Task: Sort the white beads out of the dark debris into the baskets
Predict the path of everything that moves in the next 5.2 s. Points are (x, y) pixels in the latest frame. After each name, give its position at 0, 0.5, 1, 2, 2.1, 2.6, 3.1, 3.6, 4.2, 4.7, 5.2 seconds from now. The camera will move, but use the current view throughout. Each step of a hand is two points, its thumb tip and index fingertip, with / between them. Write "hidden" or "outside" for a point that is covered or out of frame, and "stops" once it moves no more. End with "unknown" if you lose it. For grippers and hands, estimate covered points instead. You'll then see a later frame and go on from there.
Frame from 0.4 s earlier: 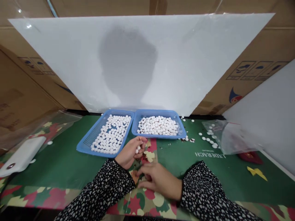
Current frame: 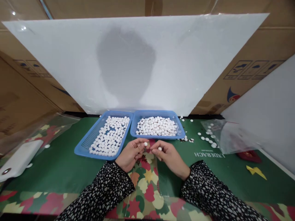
white bead: (146, 144) (149, 147) (149, 150) hidden hidden hidden hidden hidden hidden hidden hidden
white bead: hidden hidden hidden hidden (142, 143) (148, 148) (146, 148) (146, 148) hidden hidden hidden
left hand: (146, 143)/(148, 143) (150, 146)/(150, 149) (151, 148)/(150, 151) (145, 141)/(143, 145) (146, 143)/(144, 143) (151, 148)/(148, 149) (150, 147)/(146, 149) (149, 146)/(144, 148) (139, 141)/(139, 141) (146, 142)/(147, 142) (149, 146)/(147, 145)
right hand: (152, 151)/(152, 153) (152, 148)/(153, 150) (151, 150)/(150, 149) (151, 149)/(149, 151) (151, 149)/(150, 151) (150, 146)/(150, 148) (150, 147)/(146, 149) (147, 149)/(145, 148) (147, 152)/(145, 157) (149, 158)/(148, 158) (150, 153)/(152, 153)

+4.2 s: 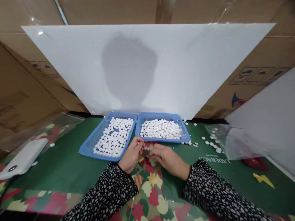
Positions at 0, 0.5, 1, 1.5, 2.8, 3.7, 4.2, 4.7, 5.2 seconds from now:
left hand: (144, 142)/(143, 143) (151, 144)/(151, 144) (154, 147)/(151, 147) (155, 148)/(153, 149) (143, 140)/(147, 140) (122, 140)/(123, 140) unknown
right hand: (152, 154)/(150, 159) (153, 161)/(152, 160) (155, 155)/(156, 155) (156, 150)/(156, 151) (165, 132)/(161, 127) (150, 156)/(149, 161) (154, 157)/(153, 160) (152, 159)/(153, 160) (156, 149)/(156, 152)

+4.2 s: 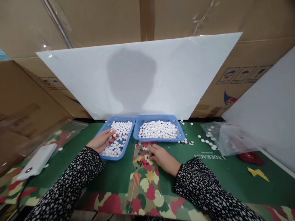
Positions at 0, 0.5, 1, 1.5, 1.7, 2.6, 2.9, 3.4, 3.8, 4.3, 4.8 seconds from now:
handful of white beads: hidden (139, 144) (140, 146) (140, 146) (140, 145) (141, 148) (137, 145) (140, 145) (142, 153) (143, 155) (143, 156)
white bead: hidden hidden (148, 146) (148, 145) (149, 145) (149, 148) (156, 149) hidden hidden hidden hidden
right hand: (151, 156)/(151, 159) (150, 158)/(150, 159) (152, 148)/(153, 151) (153, 147)/(153, 146) (152, 149)/(153, 149) (151, 148)/(150, 146) (155, 150)/(152, 149) (154, 156)/(152, 158) (155, 150)/(153, 152) (153, 147)/(154, 148) (152, 149)/(152, 151)

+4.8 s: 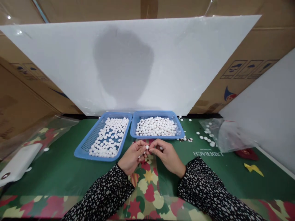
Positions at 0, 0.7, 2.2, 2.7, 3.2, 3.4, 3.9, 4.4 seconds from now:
left hand: (148, 145)/(148, 148) (149, 146)/(146, 150) (148, 144)/(148, 146) (149, 146)/(148, 149) (148, 147)/(144, 145) (143, 140)/(143, 143) (145, 145)/(145, 144) (147, 144)/(147, 141)
right hand: (150, 149)/(151, 151) (148, 150)/(151, 151) (150, 147)/(150, 149) (149, 148)/(151, 149) (148, 149)/(145, 146) (157, 134)/(153, 131) (149, 157)/(146, 159) (153, 153)/(153, 155)

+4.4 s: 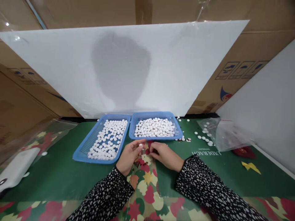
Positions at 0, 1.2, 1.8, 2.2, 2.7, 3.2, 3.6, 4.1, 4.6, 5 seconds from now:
white bead: hidden hidden hidden hidden hidden hidden hidden (139, 143) (143, 145) (145, 147)
left hand: (145, 145)/(145, 143) (147, 148)/(148, 148) (145, 144)/(144, 147) (140, 142)/(140, 149) (146, 147)/(145, 144) (147, 148)/(147, 148) (145, 145)/(141, 145) (142, 143)/(142, 140) (144, 144)/(143, 143) (146, 146)/(145, 146)
right hand: (152, 154)/(152, 156) (148, 150)/(148, 150) (146, 148)/(142, 147) (151, 148)/(148, 149) (148, 151)/(148, 152) (148, 149)/(149, 151) (147, 147)/(141, 145) (145, 164)/(145, 164) (149, 147)/(149, 147) (148, 149)/(148, 150)

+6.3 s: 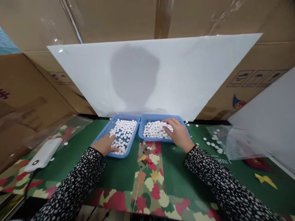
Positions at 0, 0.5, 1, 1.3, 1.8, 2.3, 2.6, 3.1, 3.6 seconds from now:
handful of white beads: hidden hidden (112, 128) (139, 138) (150, 139) (147, 138) (146, 139) (148, 141) (149, 142)
right hand: (164, 126)/(161, 123) (151, 163)/(150, 162) (154, 156)/(155, 157) (158, 147)/(156, 146) (162, 141)/(163, 143) (143, 201)/(141, 193) (145, 184)/(145, 183) (160, 144)/(160, 144) (159, 145)/(159, 146)

